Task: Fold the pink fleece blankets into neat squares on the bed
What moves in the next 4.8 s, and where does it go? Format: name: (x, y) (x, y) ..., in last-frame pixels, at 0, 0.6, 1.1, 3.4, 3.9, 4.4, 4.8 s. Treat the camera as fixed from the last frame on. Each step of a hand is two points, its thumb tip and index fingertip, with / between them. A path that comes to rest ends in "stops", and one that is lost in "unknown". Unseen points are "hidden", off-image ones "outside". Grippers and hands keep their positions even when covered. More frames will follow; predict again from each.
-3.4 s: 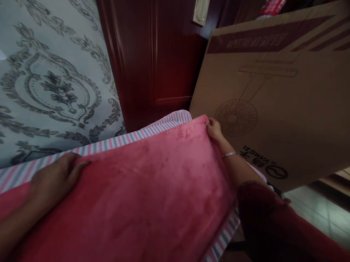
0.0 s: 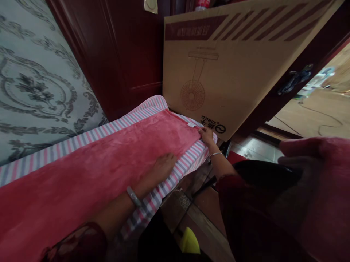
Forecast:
pink fleece blanket: (90, 178) (73, 192) (41, 215) (66, 219) outside (42, 234) (56, 221)
left hand: (169, 165)/(175, 163) (156, 167)/(154, 153) (137, 196)/(139, 179) unknown

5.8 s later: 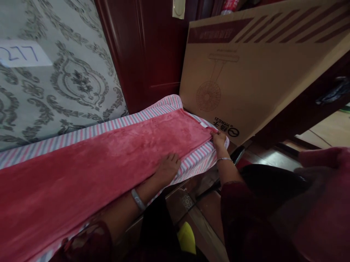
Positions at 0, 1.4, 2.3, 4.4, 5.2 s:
pink fleece blanket: (96, 173) (96, 165) (111, 167) (115, 173) (115, 173)
left hand: (175, 167)/(178, 166) (159, 150)/(162, 142) (163, 158)/(163, 145) (105, 167)/(95, 159) (28, 205)/(20, 192)
right hand: (211, 133)/(211, 132) (195, 131)/(198, 128) (178, 117)/(178, 112) unknown

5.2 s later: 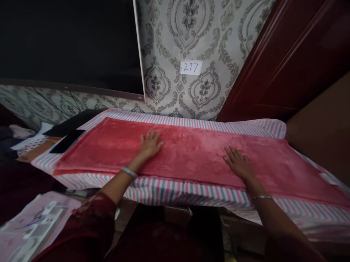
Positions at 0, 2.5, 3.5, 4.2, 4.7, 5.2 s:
pink fleece blanket: (189, 154) (189, 154) (175, 147) (182, 149) (192, 150) (208, 157)
left hand: (162, 143)/(159, 134) (118, 144)/(115, 136) (49, 171)/(50, 172) (53, 163)/(51, 167) (72, 144)/(68, 142) (164, 161)/(165, 162)

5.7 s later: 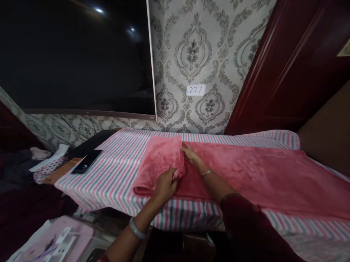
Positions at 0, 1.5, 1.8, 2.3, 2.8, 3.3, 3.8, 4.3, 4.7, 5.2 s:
left hand: (176, 177)/(180, 173) (186, 194)/(195, 186) (189, 197)/(196, 187) (168, 140)/(166, 137) (170, 145)/(166, 141) (171, 145)/(167, 140) (167, 142)/(165, 139) (169, 170)/(167, 158) stops
right hand: (178, 148)/(178, 143) (188, 142)/(188, 136) (190, 144)/(189, 139) (190, 145)/(189, 139) (191, 145)/(190, 140) (181, 147)/(187, 142) (183, 146)/(187, 142) (179, 166)/(184, 155) (176, 175)/(180, 161) (184, 198)/(185, 179)

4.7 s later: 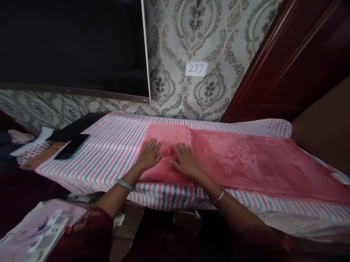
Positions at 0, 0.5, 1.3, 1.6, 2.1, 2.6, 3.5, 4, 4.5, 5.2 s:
pink fleece blanket: (221, 159) (221, 159) (221, 159) (221, 159) (221, 159) (221, 159) (215, 160) (202, 158) (184, 157) (179, 159)
left hand: (162, 155)/(160, 144) (161, 155)/(160, 142) (180, 136)/(179, 129) (186, 137)/(186, 129) (184, 135)/(185, 127) (182, 129)/(180, 122) (143, 163)/(144, 161) (141, 164)/(141, 160) (140, 167)/(142, 160) (107, 167)/(103, 157)
right hand: (169, 161)/(174, 147) (176, 184)/(178, 165) (171, 172)/(171, 156) (171, 172)/(171, 156) (174, 169)/(175, 153) (173, 170)/(173, 155) (174, 135)/(172, 125) (171, 135)/(171, 131) (172, 132)/(172, 130) (154, 135)/(155, 128)

